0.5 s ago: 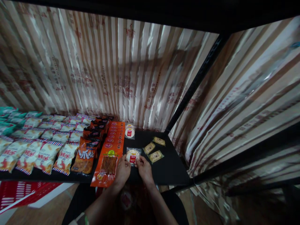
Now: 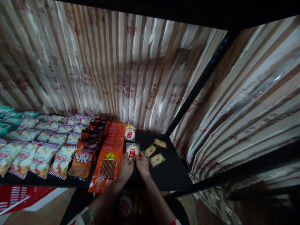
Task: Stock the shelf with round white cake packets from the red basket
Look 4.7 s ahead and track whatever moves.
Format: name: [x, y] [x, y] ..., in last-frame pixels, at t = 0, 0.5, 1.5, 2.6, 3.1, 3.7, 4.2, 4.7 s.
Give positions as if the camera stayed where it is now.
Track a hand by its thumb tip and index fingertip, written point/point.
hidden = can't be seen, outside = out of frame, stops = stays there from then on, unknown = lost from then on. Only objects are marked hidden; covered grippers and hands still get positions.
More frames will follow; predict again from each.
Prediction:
round white cake packet: [133, 152] [132, 144] [131, 137] [130, 136] [130, 135] [129, 140] stops
left hand: [129, 161]/[127, 153] [130, 152]/[128, 145] [130, 143]/[131, 141] [129, 143]/[130, 140] [129, 141]/[130, 140] [131, 155]/[134, 153] [131, 173]/[134, 171] [132, 201]/[138, 204]
right hand: [137, 155]/[136, 152] [135, 149]/[137, 143] [134, 142]/[135, 137] [133, 141]/[134, 137] [134, 141]/[135, 137] [134, 154]/[131, 150] [135, 173]/[131, 167] [137, 199]/[131, 194]

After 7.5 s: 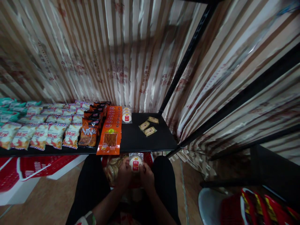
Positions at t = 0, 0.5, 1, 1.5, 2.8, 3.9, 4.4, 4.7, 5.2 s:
round white cake packet: [136, 163] [136, 156] [134, 148] [132, 140] [129, 128] [128, 122] stops
left hand: [128, 164]/[131, 160] [129, 159]/[130, 155] [127, 153]/[129, 148] [127, 145]/[129, 140] [128, 135]/[128, 130] [129, 127]/[127, 123] stops
right hand: [142, 165]/[140, 164] [142, 159]/[142, 154] [140, 149]/[140, 146] [138, 143]/[138, 139] [134, 129]/[133, 128] [132, 123]/[132, 122] [132, 122]/[132, 121] [132, 122]/[132, 121] [132, 124]/[133, 119]

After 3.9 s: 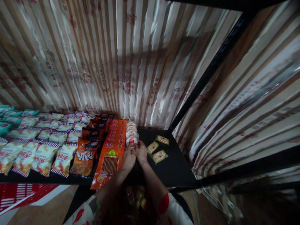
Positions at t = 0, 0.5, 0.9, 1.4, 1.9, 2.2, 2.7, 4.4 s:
left hand: [133, 150]/[131, 144] [132, 149]/[130, 143] [132, 148]/[132, 142] [134, 148]/[132, 142] [133, 147]/[132, 142] [134, 150]/[134, 144] [137, 166]/[139, 159] unknown
right hand: [137, 144]/[137, 142] [136, 142]/[136, 140] [137, 142]/[136, 140] [136, 145]/[138, 138] [135, 146]/[135, 139] [135, 149]/[134, 143] [138, 165]/[135, 159] [131, 217]/[126, 215]

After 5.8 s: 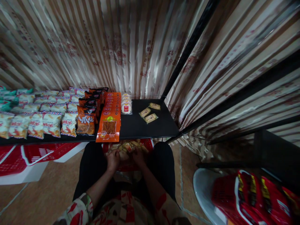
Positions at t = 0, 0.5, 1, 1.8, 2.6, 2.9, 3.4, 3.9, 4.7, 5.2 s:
round white cake packet: [124, 155] [127, 153] [130, 152] [134, 146] [130, 145] [131, 147] [135, 140] [134, 137] [131, 127] [129, 120]
left hand: [117, 153]/[120, 152] [119, 151]/[123, 150] [120, 153]/[125, 151] [124, 144]/[127, 142] [124, 139]/[127, 139] [125, 139]/[130, 140] [126, 137]/[128, 133] [126, 136]/[129, 136] [123, 127]/[126, 126] [123, 122]/[125, 120]
right hand: [132, 154]/[130, 149] [133, 151]/[131, 153] [138, 151]/[136, 149] [143, 143]/[140, 146] [139, 145]/[137, 145] [136, 146]/[132, 144] [140, 140]/[137, 138] [138, 137]/[138, 136] [135, 129]/[136, 127] [134, 123]/[134, 120]

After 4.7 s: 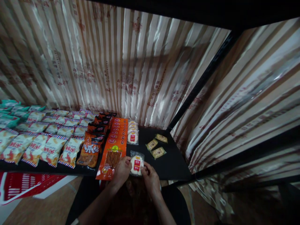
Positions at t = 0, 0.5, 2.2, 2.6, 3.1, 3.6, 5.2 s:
round white cake packet: [137, 164] [136, 154] [133, 141] [133, 141] [134, 141] [134, 140] [133, 143]
left hand: [128, 163]/[131, 161] [129, 157]/[131, 153] [129, 144]/[130, 141] [129, 143]/[130, 141] [130, 145]/[130, 140] [132, 147]/[133, 144] [137, 164]/[138, 162]
right hand: [142, 168]/[142, 163] [141, 158]/[140, 154] [138, 146]/[138, 141] [139, 145]/[139, 140] [139, 145]/[139, 140] [139, 146]/[139, 141] [140, 165]/[136, 160]

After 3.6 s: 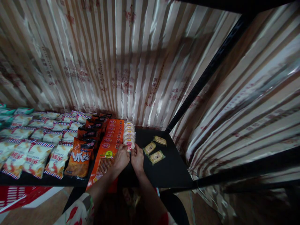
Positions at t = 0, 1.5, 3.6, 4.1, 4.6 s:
left hand: [127, 152]/[129, 148] [132, 173]/[134, 170] [121, 221]/[123, 219] unknown
right hand: [134, 150]/[135, 144] [135, 172]/[131, 166] [125, 216]/outside [130, 217]/[128, 224] [133, 211]/[132, 217]

